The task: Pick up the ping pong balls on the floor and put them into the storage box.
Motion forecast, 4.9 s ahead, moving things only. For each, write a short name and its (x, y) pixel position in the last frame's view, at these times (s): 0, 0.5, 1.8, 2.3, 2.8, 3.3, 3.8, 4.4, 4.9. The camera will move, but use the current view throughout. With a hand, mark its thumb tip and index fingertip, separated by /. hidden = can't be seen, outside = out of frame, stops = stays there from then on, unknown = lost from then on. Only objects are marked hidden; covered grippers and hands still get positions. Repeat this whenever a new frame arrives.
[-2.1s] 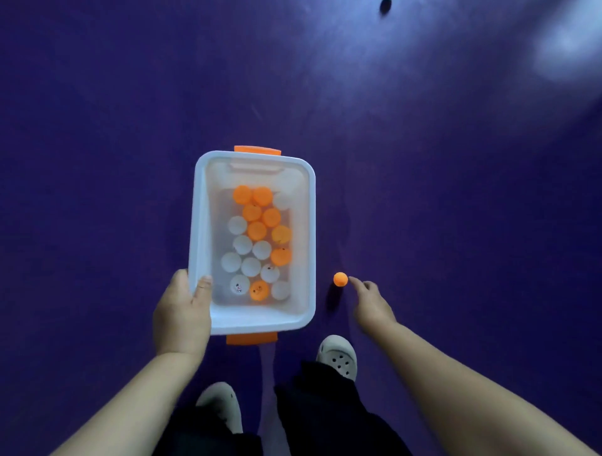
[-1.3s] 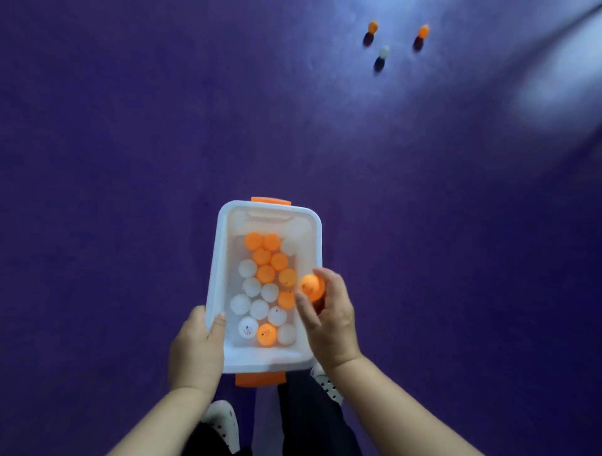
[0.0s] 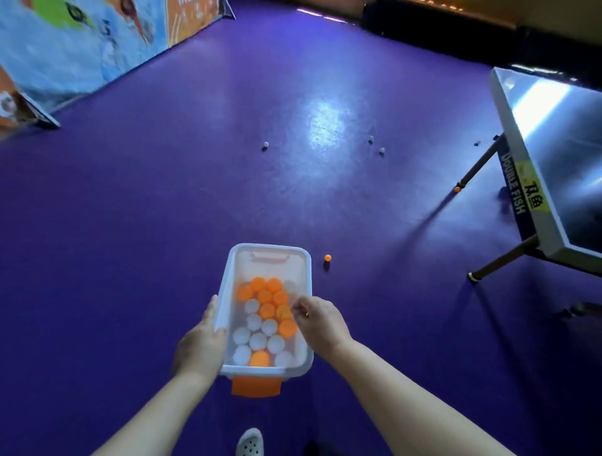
translucent storage box with orange latches: (264, 313) (297, 200) (272, 216) (271, 220) (269, 227) (278, 230) (290, 233) (294, 229) (291, 207)
white ping pong ball: (304, 277) (304, 277) (304, 277) (303, 278) (297, 267) (291, 255) (285, 244) (290, 240) (289, 218)
orange ping pong ball: (293, 261) (293, 261) (293, 261) (293, 261) (293, 261) (290, 228) (275, 245) (279, 242) (278, 222)
orange ping pong ball: (327, 258) (327, 258) (327, 258) (327, 258) (327, 258) (327, 258) (319, 244) (308, 226) (281, 210)
left hand: (220, 323)/(210, 290) (269, 203)/(260, 185) (261, 222)/(254, 214) (259, 226)/(254, 217) (257, 230)/(252, 221) (264, 230)/(262, 220) (276, 230)/(275, 220) (280, 228)/(279, 218) (275, 208)/(273, 199)
right hand: (297, 308)/(295, 313) (337, 196)/(331, 199) (310, 244)/(307, 246) (304, 274)/(301, 273) (295, 260)/(295, 257) (287, 228)/(288, 221) (316, 236)/(315, 235) (305, 222)/(306, 222) (297, 197)/(294, 195)

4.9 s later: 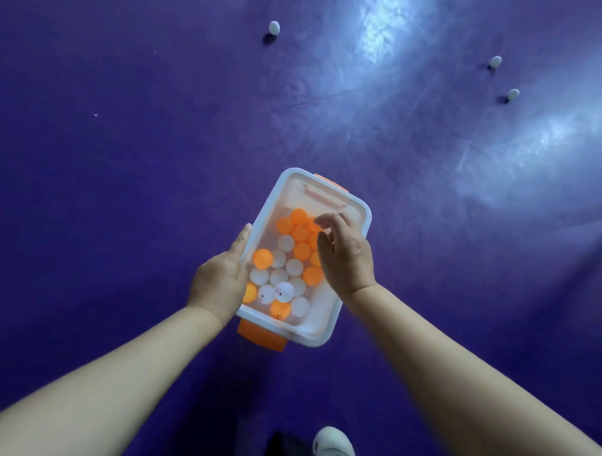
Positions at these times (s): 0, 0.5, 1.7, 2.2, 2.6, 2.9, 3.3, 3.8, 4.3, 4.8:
translucent storage box with orange latches: (297, 258) hidden outside outside outside outside outside outside outside outside
white ping pong ball: (284, 291) hidden outside outside outside outside outside outside outside outside
orange ping pong ball: (248, 292) hidden outside outside outside outside outside outside outside outside
orange ping pong ball: (262, 259) hidden outside outside outside outside outside outside outside outside
white ping pong ball: (275, 28) (275, 28) (275, 28) (275, 28) (275, 28) (274, 33) outside outside outside outside

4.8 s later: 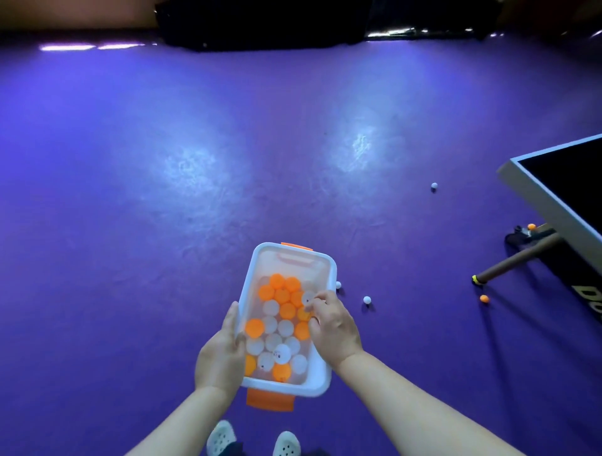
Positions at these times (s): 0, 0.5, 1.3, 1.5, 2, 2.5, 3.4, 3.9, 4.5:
translucent storage box with orange latches: (284, 321) (325, 229) (405, 186) (407, 183) (385, 198) (377, 215) (373, 231) (376, 240) (379, 243)
white ping pong ball: (282, 354) (313, 249) (398, 196) (403, 193) (382, 208) (369, 226) (365, 242) (366, 250) hidden
orange ping pong ball: (249, 365) (289, 246) (380, 191) (387, 189) (370, 204) (359, 222) hidden hidden hidden
orange ping pong ball: (254, 328) (301, 226) (388, 181) (392, 179) (376, 197) (367, 215) (362, 232) (366, 239) (370, 239)
white ping pong ball: (309, 299) (348, 221) (423, 182) (424, 178) (400, 196) (388, 219) (382, 236) (385, 246) (388, 246)
white ping pong ball: (338, 285) (338, 285) (338, 285) (338, 285) (338, 285) (338, 285) (338, 285) (365, 295) (382, 243)
left hand: (239, 328)/(229, 297) (291, 216)/(292, 198) (382, 176)/(381, 166) (386, 174)/(384, 165) (371, 192)/(370, 184) (362, 210)/(365, 202) (360, 225)/(364, 220) (364, 232)/(369, 227) (369, 233)/(374, 227)
right hand: (317, 318)/(308, 313) (362, 238)/(356, 235) (438, 202)/(432, 201) (440, 202)/(433, 201) (407, 236)/(402, 236) (354, 275)/(358, 271) (343, 282)/(342, 281) (361, 298)/(368, 292) (390, 243)/(399, 244)

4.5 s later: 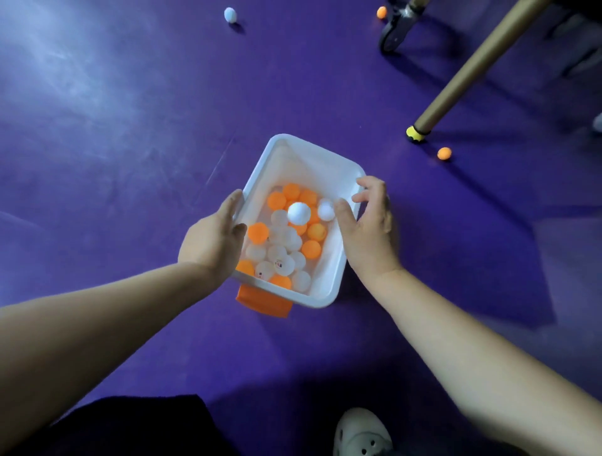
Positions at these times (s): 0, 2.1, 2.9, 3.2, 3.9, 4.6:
translucent storage box with orange latches: (291, 222) (334, 141) (249, 131) (164, 91) hidden hidden
orange ping pong ball: (258, 233) (313, 143) (223, 142) (128, 113) hidden hidden
white ping pong ball: (326, 210) (357, 118) hidden hidden hidden hidden
orange ping pong ball: (444, 153) (444, 153) (284, 129) (190, 102) hidden hidden
left hand: (238, 219)/(234, 185) (291, 147)/(299, 107) (208, 139)/(195, 111) (98, 108)/(78, 79) unknown
right hand: (337, 201)/(356, 182) (434, 154)/(438, 142) (274, 99)/(279, 95) (196, 40)/(213, 57) unknown

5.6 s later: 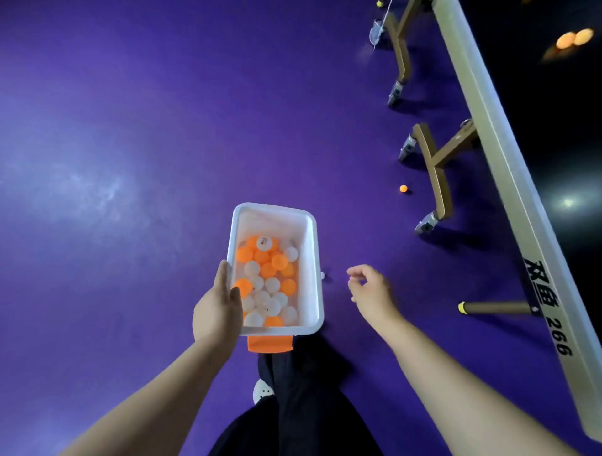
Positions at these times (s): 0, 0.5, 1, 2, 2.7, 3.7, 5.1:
translucent storage box with orange latches: (274, 272) (282, 213) (295, 194) (346, 190) (333, 173) (346, 165) (331, 153)
orange ping pong ball: (243, 288) (263, 221) (283, 200) (331, 192) hidden (334, 165) (320, 153)
orange ping pong ball: (279, 261) (288, 205) (301, 190) (347, 191) (333, 172) (349, 162) (332, 150)
white ping pong ball: (323, 275) (323, 275) (323, 275) (366, 229) hidden hidden hidden
orange ping pong ball: (404, 188) (404, 188) (404, 188) (404, 188) hidden (399, 190) (334, 161)
left hand: (230, 286)/(220, 258) (253, 220)/(244, 205) (276, 201)/(271, 188) (327, 186)/(331, 176) (316, 172)/(319, 166) (331, 162)/(330, 151) (314, 148)/(313, 136)
right hand: (353, 280)/(347, 274) (348, 239)/(344, 237) (328, 257)/(330, 252) (357, 222)/(366, 222) (374, 172)/(374, 177) (388, 187)/(396, 181) (347, 148)/(345, 145)

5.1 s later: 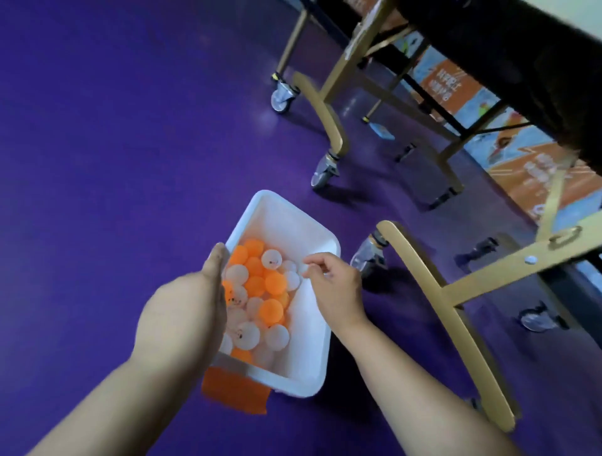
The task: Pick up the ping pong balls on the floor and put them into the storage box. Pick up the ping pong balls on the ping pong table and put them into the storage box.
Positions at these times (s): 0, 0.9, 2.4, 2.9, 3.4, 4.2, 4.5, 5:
translucent storage box with orange latches: (275, 295) hidden hidden hidden outside outside outside outside
orange ping pong ball: (228, 292) hidden hidden hidden outside outside outside outside
orange ping pong ball: (276, 283) hidden hidden hidden outside outside outside outside
orange ping pong ball: (271, 311) hidden hidden hidden outside outside outside outside

